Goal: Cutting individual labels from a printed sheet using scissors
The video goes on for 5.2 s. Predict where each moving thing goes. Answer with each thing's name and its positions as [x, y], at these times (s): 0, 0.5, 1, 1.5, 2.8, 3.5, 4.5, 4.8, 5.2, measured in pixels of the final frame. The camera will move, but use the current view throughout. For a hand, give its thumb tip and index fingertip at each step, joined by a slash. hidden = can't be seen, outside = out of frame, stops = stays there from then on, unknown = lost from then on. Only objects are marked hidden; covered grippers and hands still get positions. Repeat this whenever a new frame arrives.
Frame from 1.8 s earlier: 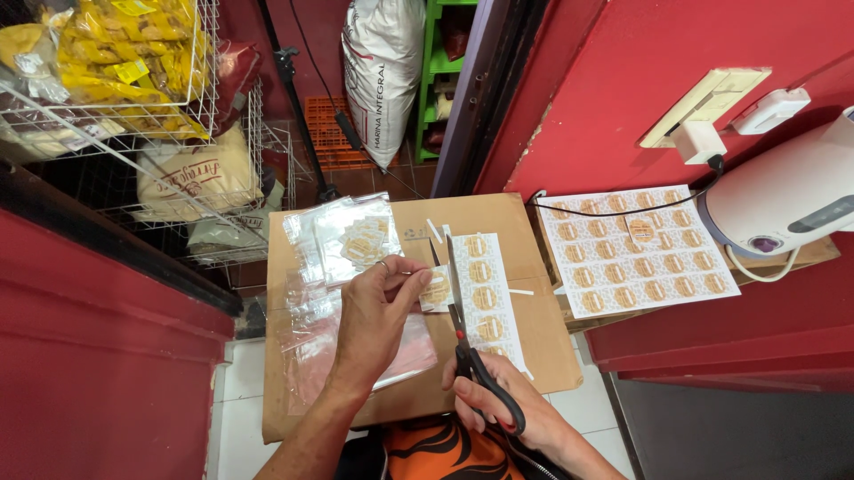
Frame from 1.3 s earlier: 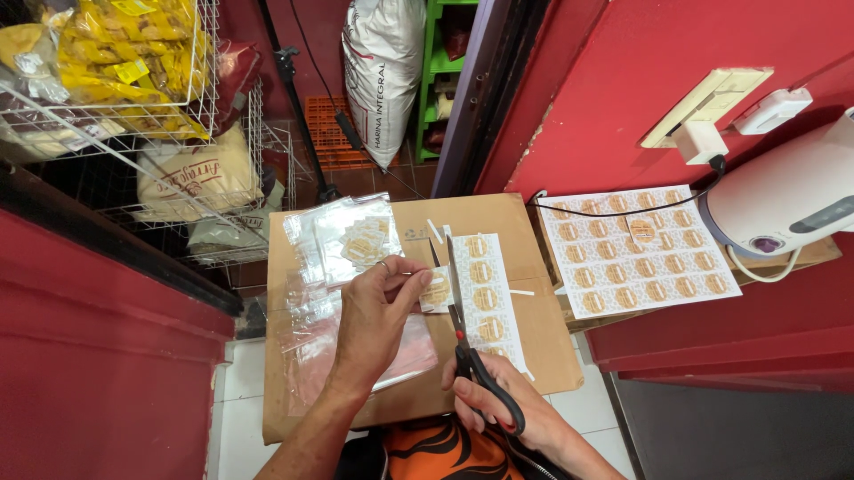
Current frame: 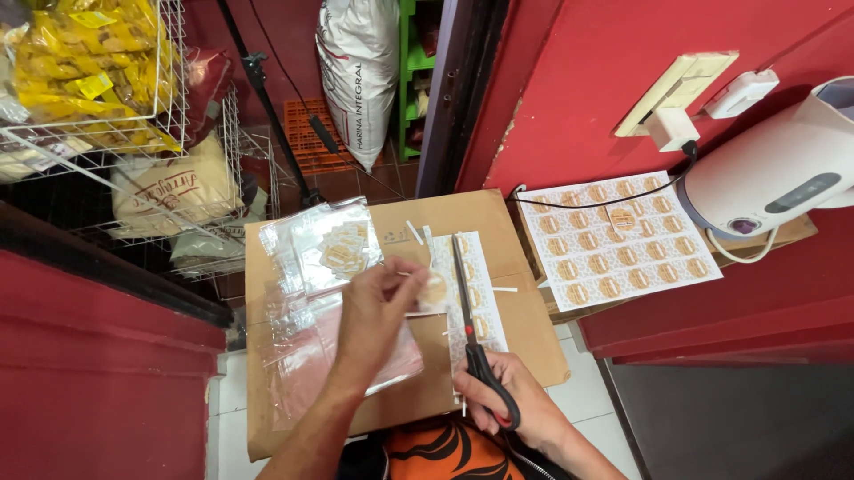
black and red scissors: [471, 333] [510, 326] [518, 332] [506, 323] [459, 350] [452, 340] stops
single gold label: [431, 289] [341, 257] hidden hidden hidden hidden hidden hidden hidden
short gold label piece: hidden [417, 297] [417, 297] [416, 298] [393, 255] [430, 289] stops
left hand: [425, 280]/[426, 278] [335, 247]/[331, 241] [331, 259]/[325, 260] [402, 314]/[393, 279] [375, 271]/[372, 259] [417, 295]/[415, 290] stops
right hand: [456, 380]/[461, 391] [541, 323]/[497, 364] [540, 336]/[500, 375] [523, 337]/[486, 370] [455, 401]/[445, 404] [446, 386]/[442, 397] stops

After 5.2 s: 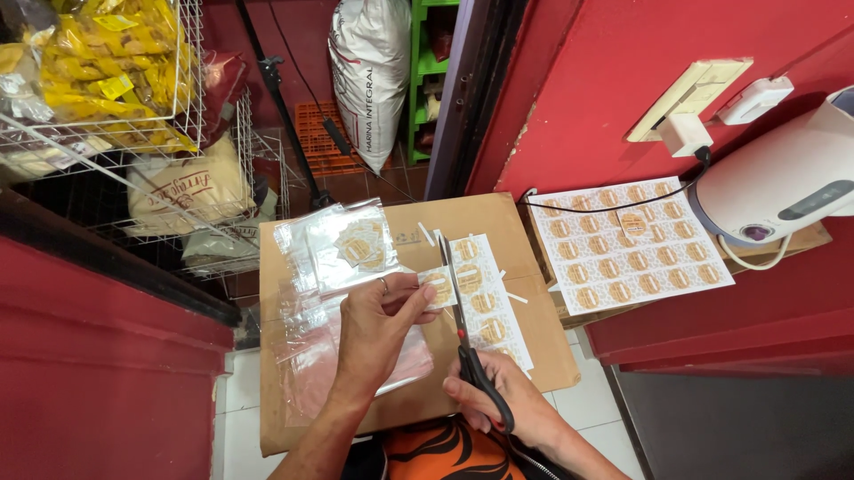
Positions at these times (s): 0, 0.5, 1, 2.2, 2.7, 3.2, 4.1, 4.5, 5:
black and red scissors: [463, 337] [472, 345] [517, 331] [515, 274] [480, 327] [461, 342] stops
short gold label piece: [438, 287] [346, 249] hidden hidden hidden hidden hidden hidden hidden
single gold label: [468, 280] [410, 318] [410, 318] [458, 332] [425, 287] [431, 289] [433, 290] stops
left hand: [432, 294]/[428, 288] [339, 242]/[336, 238] [365, 262]/[400, 237] [442, 342]/[441, 334] [414, 294]/[413, 284] [422, 294]/[420, 288] [422, 296]/[420, 292] stops
right hand: [448, 384]/[455, 391] [460, 390]/[468, 400] [497, 372]/[500, 383] [471, 334]/[476, 324] [478, 378]/[458, 373] [458, 396]/[448, 397] [457, 392]/[445, 396] [455, 393]/[444, 397] [450, 389]/[453, 402]

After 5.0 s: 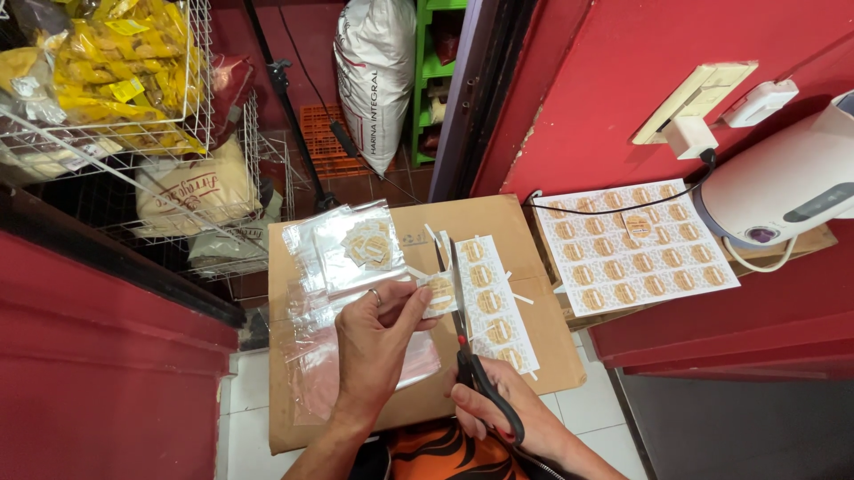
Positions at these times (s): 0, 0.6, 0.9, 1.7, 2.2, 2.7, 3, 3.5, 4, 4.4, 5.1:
black and red scissors: [463, 341] [464, 343] [470, 341] [533, 285] [526, 286] [467, 340] [463, 341] [463, 339] [464, 337] [465, 333] [464, 328]
single gold label: [439, 293] [442, 296] [440, 296] [445, 327] [452, 330] [430, 283] [433, 289] [434, 289] [436, 287] [437, 283] [437, 278]
left hand: [428, 298]/[428, 293] [432, 300]/[431, 300] [428, 298]/[427, 293] [450, 337]/[436, 307] [444, 337]/[448, 315] [424, 301]/[418, 288] [428, 306]/[422, 293] [430, 306]/[424, 290] [432, 304]/[427, 290] [433, 296]/[424, 279] [433, 292]/[423, 275]
right hand: [453, 387]/[455, 401] [450, 391]/[457, 402] [459, 387]/[458, 403] [473, 334]/[478, 307] [471, 332]/[484, 304] [468, 390]/[453, 395] [463, 391]/[452, 396] [463, 388]/[450, 394] [462, 382]/[452, 390] [463, 377]/[451, 385] [461, 366]/[451, 381]

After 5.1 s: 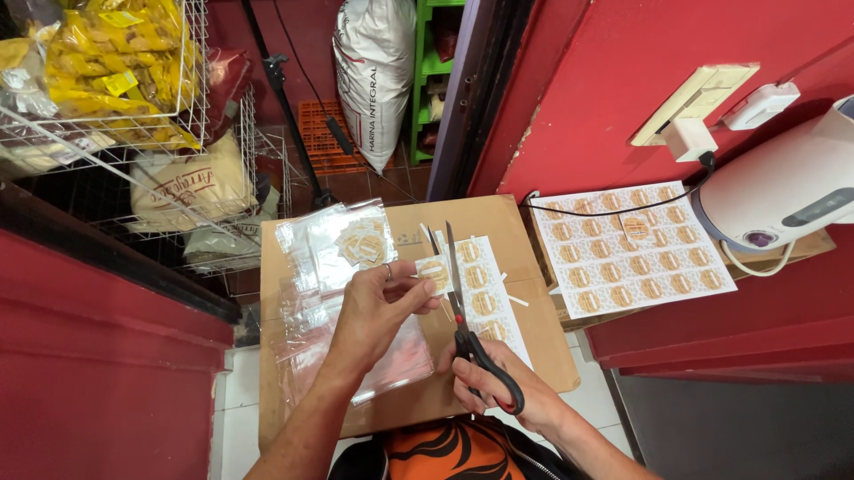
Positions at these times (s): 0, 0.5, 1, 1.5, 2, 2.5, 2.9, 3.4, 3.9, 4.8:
black and red scissors: [460, 324] [461, 326] [459, 333] [487, 330] [542, 322] [579, 325] [603, 267] [588, 246] [478, 360] [468, 364]
strip of five labels: [484, 303] [484, 303] [484, 303] [484, 303] [484, 303] [498, 305] [518, 256] [478, 233] [307, 297] [387, 299]
single gold label: [434, 275] [436, 278] [423, 286] [355, 231] hidden hidden hidden hidden hidden hidden
left hand: [429, 288]/[420, 271] [432, 291]/[424, 274] [419, 301]/[413, 281] [353, 230]/[353, 234] [376, 241]/[408, 219] [467, 252]/[468, 242] [454, 204]/[459, 192] [463, 262]/[455, 247] [389, 288]/[372, 258] [414, 300]/[393, 273]
right hand: [457, 362]/[447, 377] [448, 368]/[453, 381] [451, 377]/[457, 389] [519, 344]/[482, 395] [553, 362]/[541, 386] [566, 360]/[549, 370] [553, 304]/[572, 279] [522, 287]/[540, 267] [477, 412]/[455, 402] [469, 419]/[451, 415]

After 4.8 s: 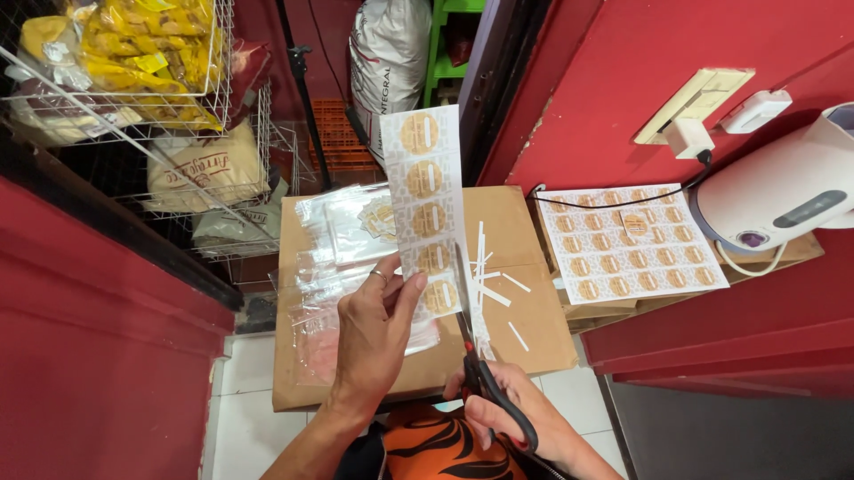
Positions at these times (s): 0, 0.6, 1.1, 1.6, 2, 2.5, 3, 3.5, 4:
black and red scissors: [470, 351] [471, 348] [470, 345] [468, 345] [465, 345] [468, 340] stops
strip of five labels: [427, 217] [433, 217] [434, 215] [434, 216] [432, 218] [437, 232] [448, 239] [445, 252] [444, 255]
left hand: [422, 283]/[403, 258] [424, 282]/[408, 259] [426, 281]/[411, 262] [426, 282]/[410, 261] [423, 284]/[407, 264] [428, 296]/[407, 273] [436, 303]/[421, 282] [427, 268]/[434, 281] [425, 272]/[430, 292]
right hand: [469, 403]/[451, 400] [468, 397]/[451, 398] [469, 391]/[452, 394] [456, 386]/[457, 400] [451, 391]/[468, 404] [454, 377]/[466, 399] [454, 368]/[468, 389] [452, 372]/[454, 391] [447, 377]/[456, 392]

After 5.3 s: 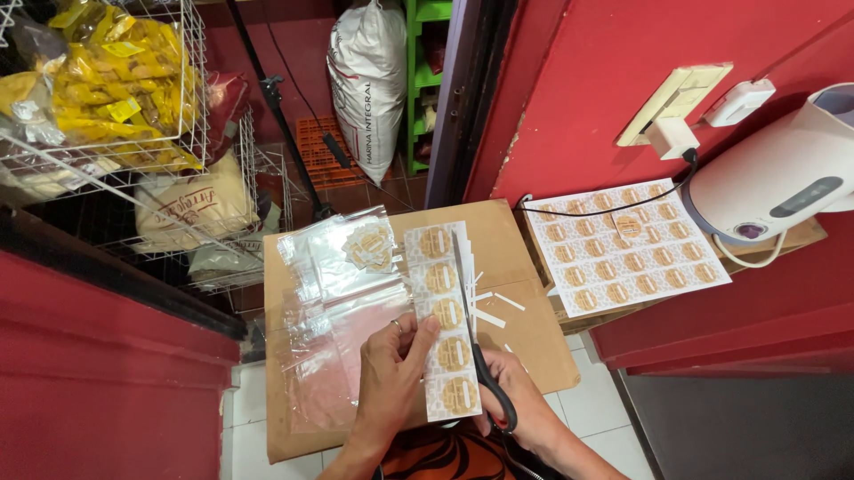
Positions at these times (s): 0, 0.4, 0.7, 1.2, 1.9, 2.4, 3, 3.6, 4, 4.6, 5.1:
black and red scissors: [474, 340] [482, 343] [483, 346] [516, 315] [569, 257] [504, 304] [458, 362] [455, 363] [455, 363] [456, 354] [459, 353]
strip of five labels: [447, 316] [457, 330] [460, 331] [401, 322] [417, 282] [396, 254] [402, 235] [401, 238] [404, 239] [414, 250] [418, 255]
left hand: [434, 327]/[442, 338] [446, 339]/[454, 350] [449, 341]/[455, 351] [384, 328]/[385, 335] [378, 373]/[388, 302] [400, 298]/[405, 293] [405, 282]/[401, 266] [404, 284]/[403, 274] [406, 284]/[402, 273] [415, 293]/[407, 281] [421, 297]/[418, 291]
right hand: [459, 381]/[452, 386] [458, 374]/[449, 376] [458, 385]/[452, 378] [522, 351]/[501, 370] [504, 293]/[513, 270] [459, 357]/[459, 340] [459, 416]/[442, 412] [450, 412]/[441, 413] [444, 411]/[448, 415] [445, 398]/[454, 411] [447, 399]/[450, 408]

